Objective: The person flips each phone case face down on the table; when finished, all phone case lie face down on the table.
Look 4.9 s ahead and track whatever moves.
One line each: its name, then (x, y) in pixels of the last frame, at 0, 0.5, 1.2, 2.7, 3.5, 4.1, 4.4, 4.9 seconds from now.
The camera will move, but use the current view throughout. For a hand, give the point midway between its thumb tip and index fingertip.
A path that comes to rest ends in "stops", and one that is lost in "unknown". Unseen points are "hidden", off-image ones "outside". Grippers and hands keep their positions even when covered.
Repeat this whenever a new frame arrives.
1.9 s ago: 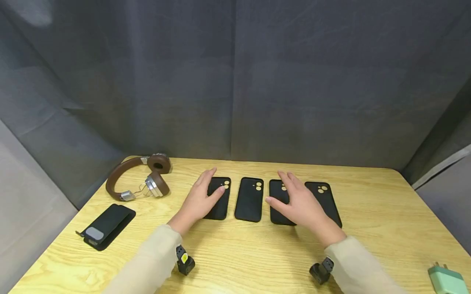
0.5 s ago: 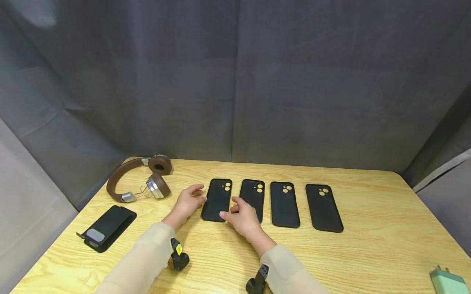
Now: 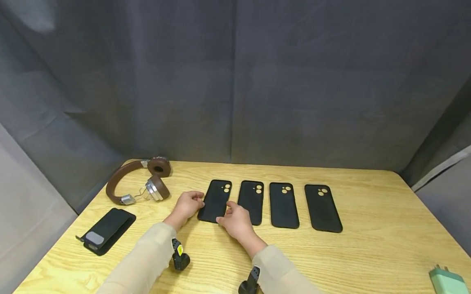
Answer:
left hand: (212, 198) (209, 201) (204, 199) (215, 190) (222, 190) (217, 191) (211, 193) (211, 194)
right hand: (229, 208) (228, 210) (224, 210) (215, 212) (218, 201) (223, 200) (223, 197) (226, 198)

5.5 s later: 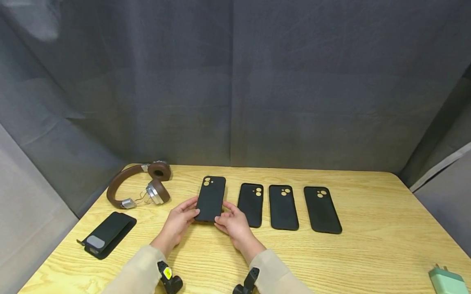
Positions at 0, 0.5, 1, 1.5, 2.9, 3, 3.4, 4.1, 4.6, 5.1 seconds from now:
black phone case: (250, 205) (250, 205) (250, 205) (250, 205) (250, 205) (250, 205) (250, 204) (249, 202) (243, 194) (238, 196)
left hand: (207, 202) (211, 207) (212, 210) (211, 208) (243, 206) (244, 205) (247, 208) (244, 206) (241, 199) (238, 200)
right hand: (226, 208) (226, 211) (226, 210) (225, 208) (266, 212) (265, 212) (264, 212) (263, 210) (256, 208) (247, 212)

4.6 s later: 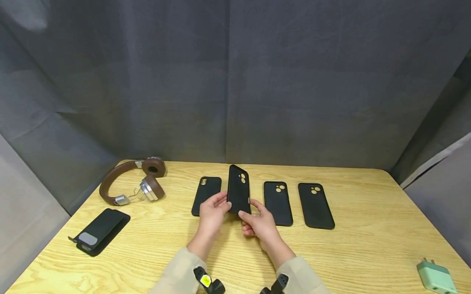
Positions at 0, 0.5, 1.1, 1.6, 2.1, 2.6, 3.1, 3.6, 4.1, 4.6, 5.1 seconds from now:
left hand: (236, 196) (233, 197) (233, 198) (236, 195) (241, 193) (241, 192) (244, 191) (246, 196) (242, 201) (241, 202) (235, 202)
right hand: (251, 204) (242, 209) (240, 211) (239, 212) (243, 211) (243, 205) (245, 201) (249, 197) (252, 191) (255, 194) (256, 200)

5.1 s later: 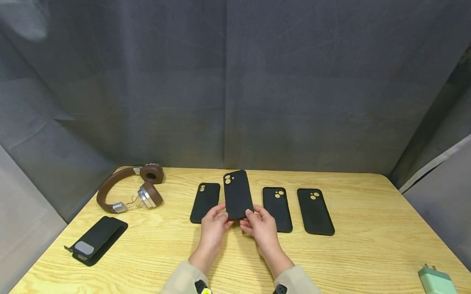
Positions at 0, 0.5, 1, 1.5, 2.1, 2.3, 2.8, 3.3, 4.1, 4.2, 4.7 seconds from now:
black phone case: (238, 194) (239, 200) stops
left hand: (234, 207) (238, 213) (237, 215) (236, 214) (236, 213) (235, 212) (244, 212) (269, 214) (273, 218) stops
right hand: (255, 206) (255, 212) (254, 214) (253, 214) (253, 213) (254, 213) (268, 211) (294, 215) stops

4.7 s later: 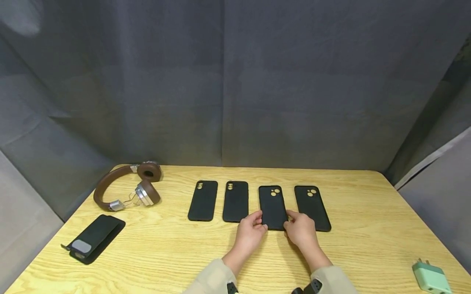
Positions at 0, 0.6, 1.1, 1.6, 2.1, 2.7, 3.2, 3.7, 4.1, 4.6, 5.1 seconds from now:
black phone case: (273, 207) (273, 205) (269, 198) (266, 200) (266, 203) (270, 203) (271, 202) (274, 202) (275, 198) stops
left hand: (270, 217) (269, 208) (267, 201) (269, 201) (270, 200) (276, 200) (278, 199) (277, 201) (272, 206) stops
right hand: (293, 215) (292, 214) (285, 212) (279, 216) (278, 218) (279, 217) (278, 211) (280, 209) (284, 207) (287, 205) (291, 209)

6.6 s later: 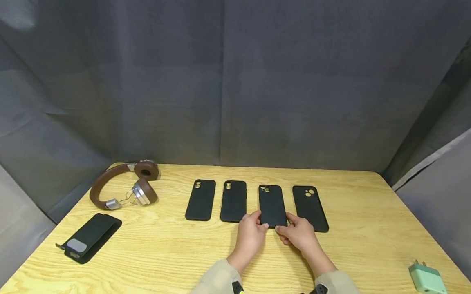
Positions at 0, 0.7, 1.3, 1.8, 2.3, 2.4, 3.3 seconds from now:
left hand: (270, 215) (268, 212) (267, 213) (275, 216) (296, 217) (297, 216) (306, 214)
right hand: (287, 218) (285, 212) (286, 213) (299, 215) (330, 208) (331, 208) (329, 215)

